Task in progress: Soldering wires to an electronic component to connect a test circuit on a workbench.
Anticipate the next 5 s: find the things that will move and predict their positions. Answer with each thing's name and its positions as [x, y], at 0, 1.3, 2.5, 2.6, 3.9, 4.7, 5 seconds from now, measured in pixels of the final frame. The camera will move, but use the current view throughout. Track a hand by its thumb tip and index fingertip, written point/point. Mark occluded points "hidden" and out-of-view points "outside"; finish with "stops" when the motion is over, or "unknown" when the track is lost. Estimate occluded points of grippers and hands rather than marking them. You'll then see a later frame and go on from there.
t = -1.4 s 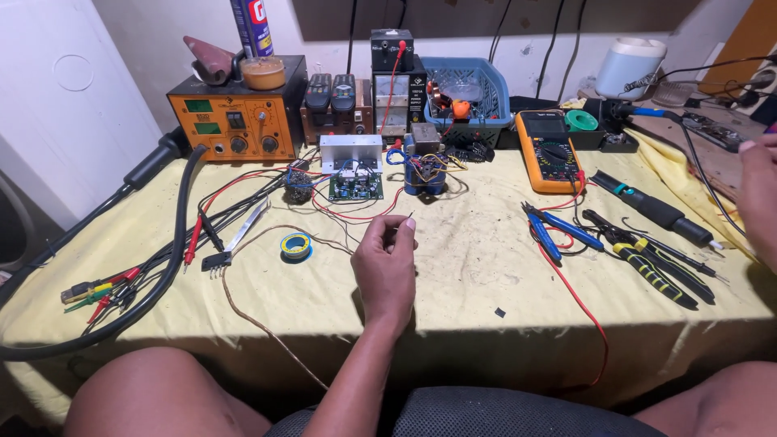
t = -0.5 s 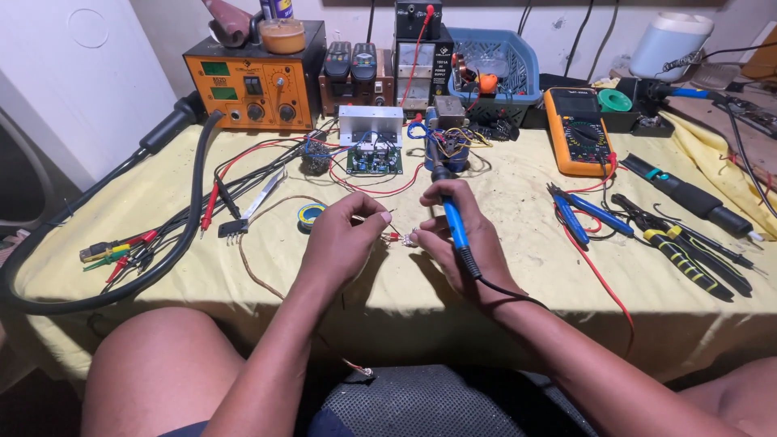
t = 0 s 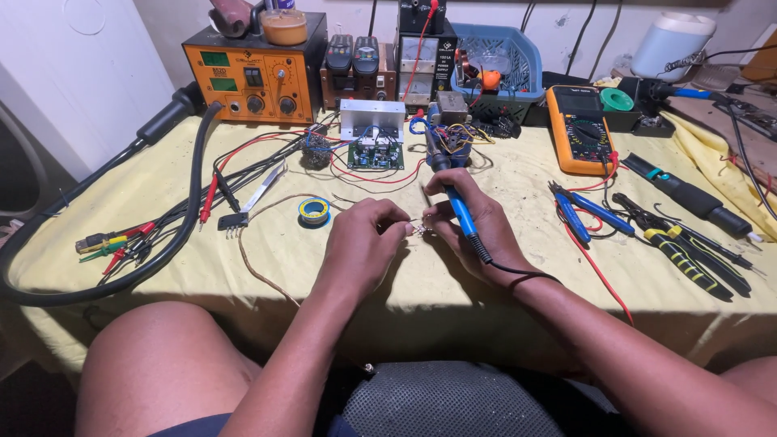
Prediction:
blue soldering iron: [459, 209] [467, 208] [470, 206] [471, 205] [477, 204] [490, 217] [478, 218]
small potentiometer with wires: [416, 227] [421, 228] [425, 229] [424, 228] [427, 226] [433, 226] [433, 230]
thin black wire: hidden [343, 206] [342, 208] [340, 207] [341, 208] [363, 207] [363, 207]
left hand: [403, 226]/[407, 223] [409, 226]/[408, 227] [412, 231]/[412, 232] [413, 231]/[413, 232] [413, 228]/[412, 216] [414, 227]/[417, 218] [420, 232]/[423, 224]
right hand: [432, 218]/[430, 185] [433, 214]/[438, 184] [435, 214]/[441, 185] [434, 214]/[441, 185] [436, 210]/[446, 180] [457, 216]/[455, 188] [444, 224]/[448, 191]

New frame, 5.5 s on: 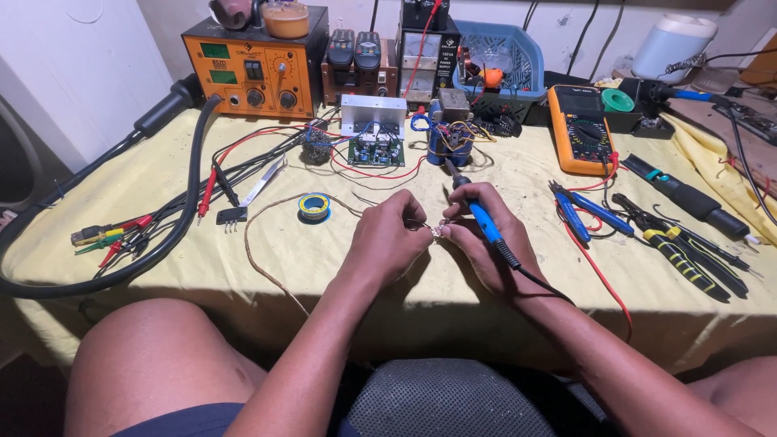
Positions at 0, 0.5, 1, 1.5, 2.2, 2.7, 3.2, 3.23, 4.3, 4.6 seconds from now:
blue soldering iron: [481, 218] [486, 215] [485, 216] [486, 215] [487, 217] [489, 216] [509, 238] [505, 235] [482, 218] [496, 220]
right hand: [446, 225]/[452, 195] [446, 224]/[454, 194] [446, 224]/[453, 195] [448, 222]/[455, 194] [447, 224]/[455, 194] [447, 225]/[455, 194] [477, 236]/[474, 203] [472, 235]/[471, 200] [451, 221]/[452, 190] [465, 205]/[462, 177]

